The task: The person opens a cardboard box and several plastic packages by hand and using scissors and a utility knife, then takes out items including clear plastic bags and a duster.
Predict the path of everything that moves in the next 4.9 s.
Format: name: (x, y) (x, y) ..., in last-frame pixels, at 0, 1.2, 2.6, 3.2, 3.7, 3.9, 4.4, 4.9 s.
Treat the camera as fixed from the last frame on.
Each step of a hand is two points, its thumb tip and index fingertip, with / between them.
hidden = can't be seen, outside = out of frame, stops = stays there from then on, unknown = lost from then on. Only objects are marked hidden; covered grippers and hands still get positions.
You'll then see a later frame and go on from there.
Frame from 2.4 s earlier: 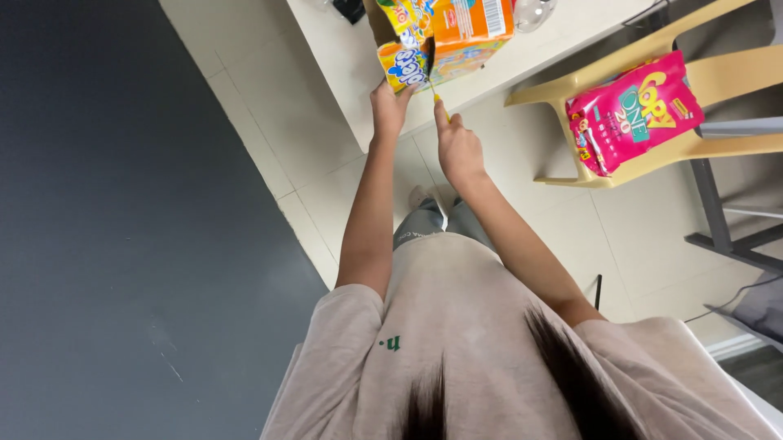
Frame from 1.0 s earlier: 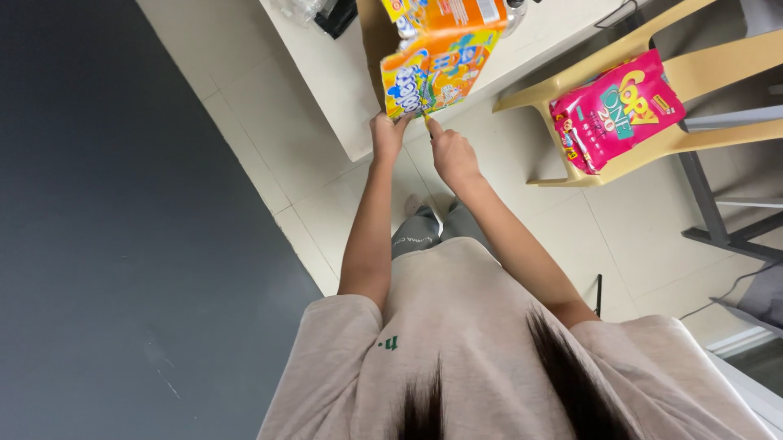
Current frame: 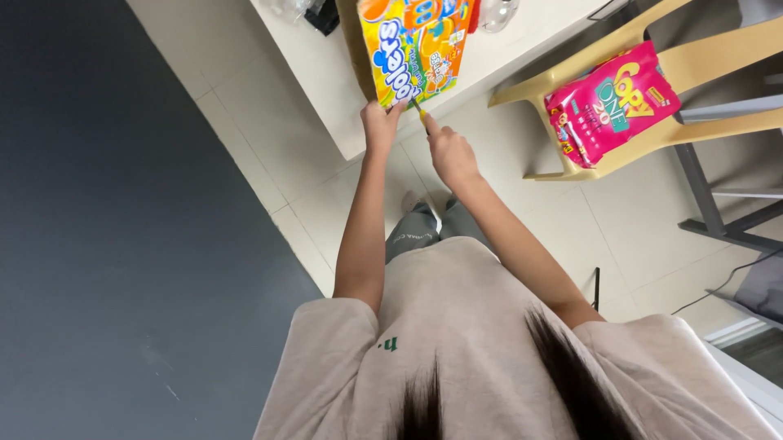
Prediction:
orange Koolers cardboard box: (416, 44) (401, 55) (410, 54) (415, 59) (416, 60) (418, 55) (419, 56) (415, 50)
yellow utility knife: (423, 116) (425, 117) (437, 126) (437, 128) (438, 124) (443, 129) (442, 125) (441, 121)
left hand: (405, 102)/(397, 100) (410, 111)/(402, 100) (413, 109)/(409, 95) (418, 106)/(413, 96) (423, 108)/(416, 99) (422, 103)/(415, 93) stops
right hand: (431, 139)/(428, 115) (428, 125)/(423, 108) (441, 141)/(439, 118) (443, 143)/(439, 122) (442, 137)/(439, 117) (446, 146)/(444, 122) (447, 139)/(445, 116) (444, 135)/(442, 119)

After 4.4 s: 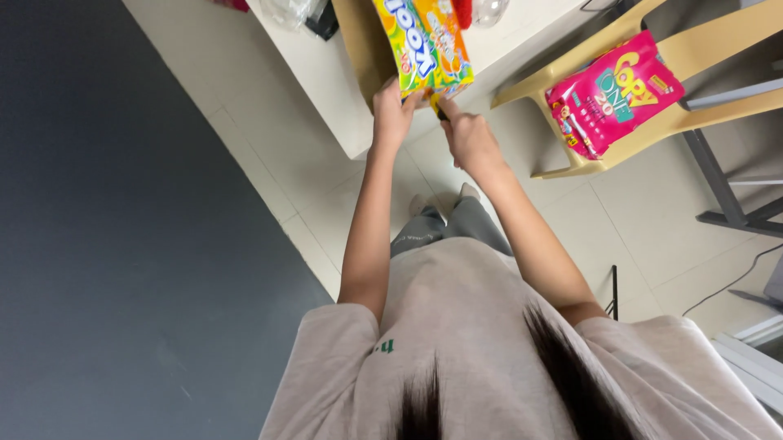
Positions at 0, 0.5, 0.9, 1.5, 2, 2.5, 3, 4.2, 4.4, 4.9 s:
orange Koolers cardboard box: (414, 46) (408, 40) (410, 46) (414, 52) (419, 51) (417, 53) (417, 52) (436, 48) (433, 43) (432, 35)
yellow utility knife: (438, 109) (437, 106) (436, 102) (447, 111) (452, 113) (445, 116) (445, 122) (452, 100) stops
left hand: (420, 90)/(416, 78) (420, 90)/(415, 78) (417, 94)/(410, 81) (426, 84)/(418, 78) (434, 71)/(421, 69) (428, 80)/(421, 69) (419, 75)/(410, 69) (428, 81)/(424, 71) (426, 71)/(419, 64) (424, 60)/(418, 51)
right hand: (444, 122)/(440, 100) (441, 120)/(438, 105) (438, 119)/(436, 92) (451, 124)/(448, 98) (458, 131)/(456, 106) (449, 130)/(445, 105) (449, 137)/(445, 114) (458, 119)/(453, 91) (463, 127)/(458, 95) (464, 130)/(461, 95)

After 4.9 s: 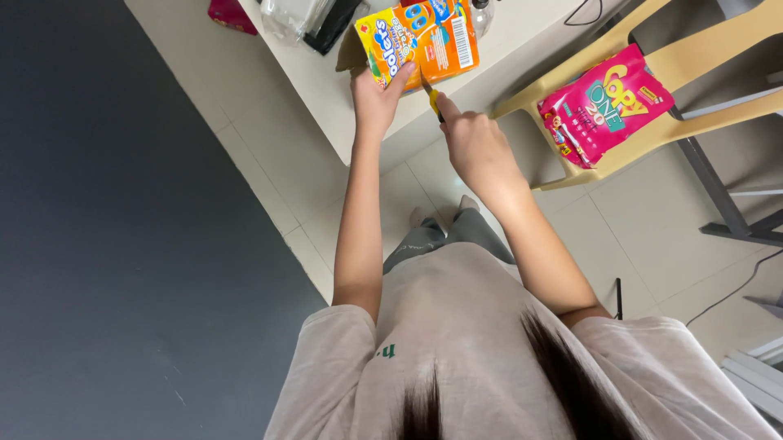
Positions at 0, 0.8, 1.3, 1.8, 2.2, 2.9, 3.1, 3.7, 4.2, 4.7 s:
yellow utility knife: (436, 103) (435, 81) (416, 77) (412, 80) (416, 80) (421, 98) (418, 103) (410, 88) stops
left hand: (410, 66)/(405, 59) (417, 66)/(409, 54) (398, 56)/(391, 48) (393, 55)/(388, 46) (401, 75)/(398, 65) (404, 82)/(396, 70) (395, 78)/(390, 67) (396, 82)/(389, 70) (404, 87)/(393, 77) (400, 86)/(394, 77)
right hand: (446, 127)/(442, 95) (439, 101)/(439, 68) (421, 95)/(419, 62) (427, 110)/(421, 74) (437, 117)/(421, 74) (439, 134)/(423, 88) (437, 141)/(420, 94) (425, 121)/(412, 84) (431, 125)/(418, 83) (420, 120)/(420, 92)

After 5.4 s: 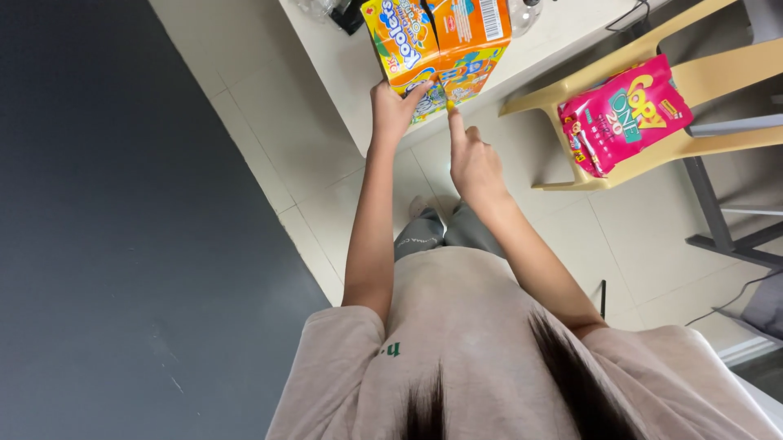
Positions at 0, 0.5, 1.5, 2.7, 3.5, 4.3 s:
yellow utility knife: (450, 108) (440, 96) (444, 105) (442, 104) (436, 109) (435, 107)
left hand: (427, 84)/(423, 73) (426, 84)/(418, 73) (428, 96)/(419, 87) (427, 96)/(421, 86) (420, 91)/(412, 83) (421, 103)/(414, 95)
right hand: (463, 149)/(459, 108) (448, 126)/(446, 91) (454, 139)/(451, 105) (452, 135)/(448, 103) (442, 136)/(442, 112) (447, 140)/(444, 107)

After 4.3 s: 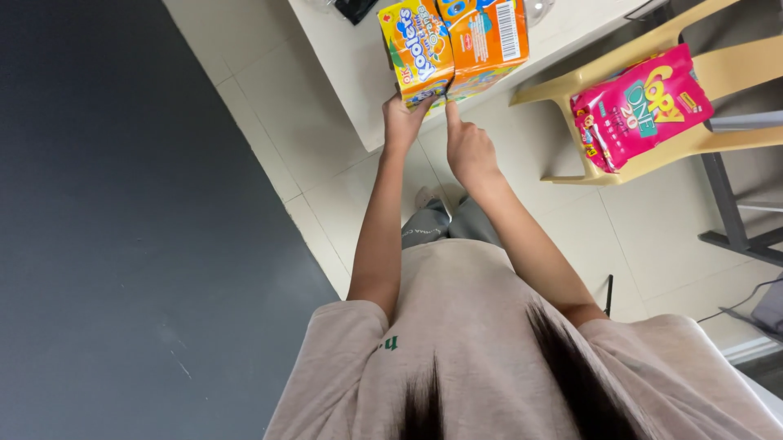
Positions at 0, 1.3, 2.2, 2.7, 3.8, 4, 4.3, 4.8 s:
orange Koolers cardboard box: (458, 46) (460, 46) (463, 34) (472, 44) (474, 64) (446, 66) (455, 74) (494, 80)
yellow utility knife: (448, 101) (448, 102) (449, 102) (463, 119) (464, 138) (465, 152) (467, 150) (456, 155)
left hand: (432, 97)/(425, 88) (435, 100)/(428, 94) (439, 102)/(429, 92) (439, 97)/(432, 91) (449, 107)/(439, 95) (435, 96)/(426, 84) (450, 102)/(444, 92) (443, 79)/(435, 67)
right hand: (459, 137)/(457, 102) (453, 128)/(454, 100) (452, 119)/(456, 105) (460, 118)/(463, 105) (459, 138)/(463, 124) (460, 153)/(464, 141) (460, 147)/(464, 135) (451, 159)/(456, 145)

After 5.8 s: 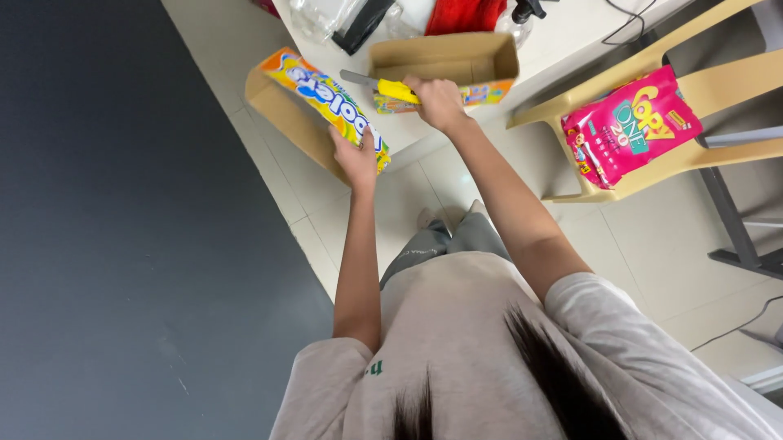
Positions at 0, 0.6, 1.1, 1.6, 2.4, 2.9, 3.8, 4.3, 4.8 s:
orange Koolers cardboard box: (444, 71) (443, 75) (446, 72) (400, 75) stops
printed cardboard box rim: (316, 112) (369, 61) (365, 7) (292, 98) (308, 102) hidden hidden hidden hidden
yellow utility knife: (391, 89) (452, 100) (472, 63) (382, 81) (412, 79) (458, 72) (673, 78) (769, 70) outside
left hand: (369, 128)/(333, 119) (394, 114)/(382, 89) (377, 70)/(365, 23) (324, 128)/(304, 92) (364, 98)/(361, 84) (451, 72)/(471, 78) (651, 80)/(661, 66) (756, 62)/(776, 38) (756, 113)/(752, 109)
right hand: (418, 101)/(406, 83) (445, 111)/(442, 104) (469, 83)/(467, 75) (384, 90)/(384, 94) (416, 76)/(403, 90) (468, 65)/(446, 96) (720, 65)/(672, 76) outside/(758, 67) outside

